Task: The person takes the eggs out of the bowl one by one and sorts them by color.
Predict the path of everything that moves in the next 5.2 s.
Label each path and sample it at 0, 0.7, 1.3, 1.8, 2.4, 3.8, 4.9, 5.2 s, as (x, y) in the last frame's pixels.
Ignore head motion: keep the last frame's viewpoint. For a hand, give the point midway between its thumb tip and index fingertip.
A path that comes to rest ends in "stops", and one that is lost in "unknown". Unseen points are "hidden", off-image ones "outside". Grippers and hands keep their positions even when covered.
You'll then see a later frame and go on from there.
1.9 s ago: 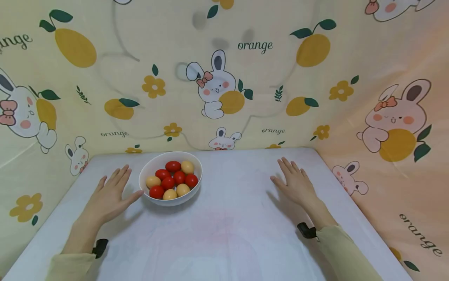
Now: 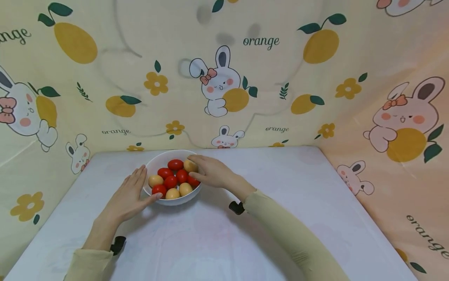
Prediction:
red egg: (182, 176) (182, 176) (179, 176) (179, 175) (178, 173) (202, 160) (233, 164) (233, 170)
right hand: (193, 166) (182, 173) (181, 177) (181, 178) (180, 175) (203, 161) (235, 165) (234, 171)

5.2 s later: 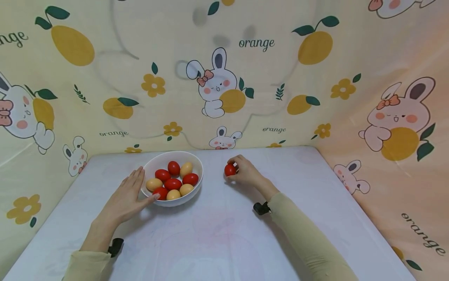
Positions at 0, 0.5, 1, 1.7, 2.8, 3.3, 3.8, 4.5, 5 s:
right hand: (231, 171) (229, 175) (228, 175) (228, 171) (192, 161) (179, 175) (173, 183) stops

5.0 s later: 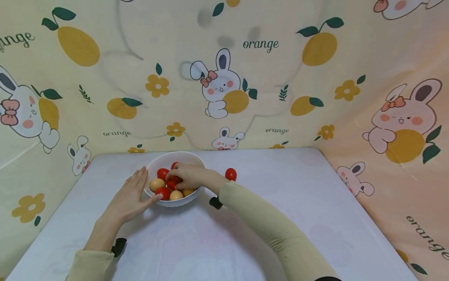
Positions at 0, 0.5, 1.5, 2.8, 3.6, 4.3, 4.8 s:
red egg: (173, 183) (172, 179) (184, 166) (231, 159) (243, 167) (243, 174) (243, 175)
right hand: (176, 185) (174, 182) (186, 167) (235, 157) (246, 164) (246, 171) (246, 171)

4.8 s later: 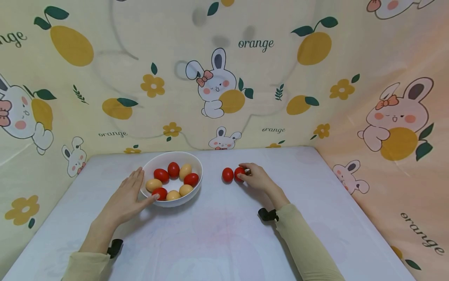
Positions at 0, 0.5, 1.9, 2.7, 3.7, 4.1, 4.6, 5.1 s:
right hand: (242, 171) (243, 170) (214, 160) (181, 164) (174, 171) (175, 173) stops

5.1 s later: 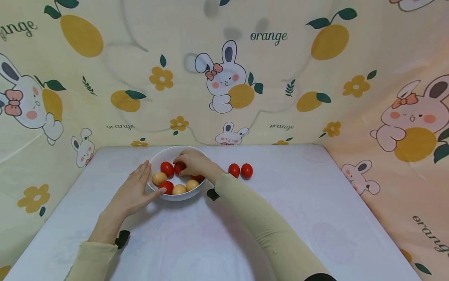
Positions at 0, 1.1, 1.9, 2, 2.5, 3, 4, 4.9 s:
red egg: (180, 167) (177, 160) (194, 156) (198, 155) (220, 152) (242, 155) (263, 166) (260, 172)
right hand: (181, 170) (179, 161) (197, 157) (201, 156) (223, 153) (245, 156) (266, 167) (263, 172)

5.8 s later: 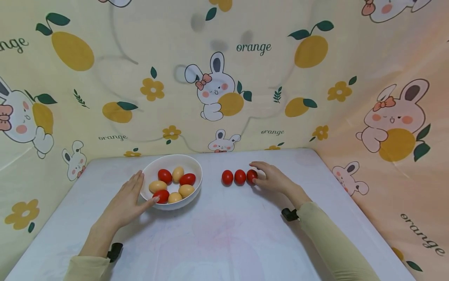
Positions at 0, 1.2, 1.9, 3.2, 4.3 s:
right hand: (256, 172) (211, 164) (183, 172) (169, 177) (169, 178)

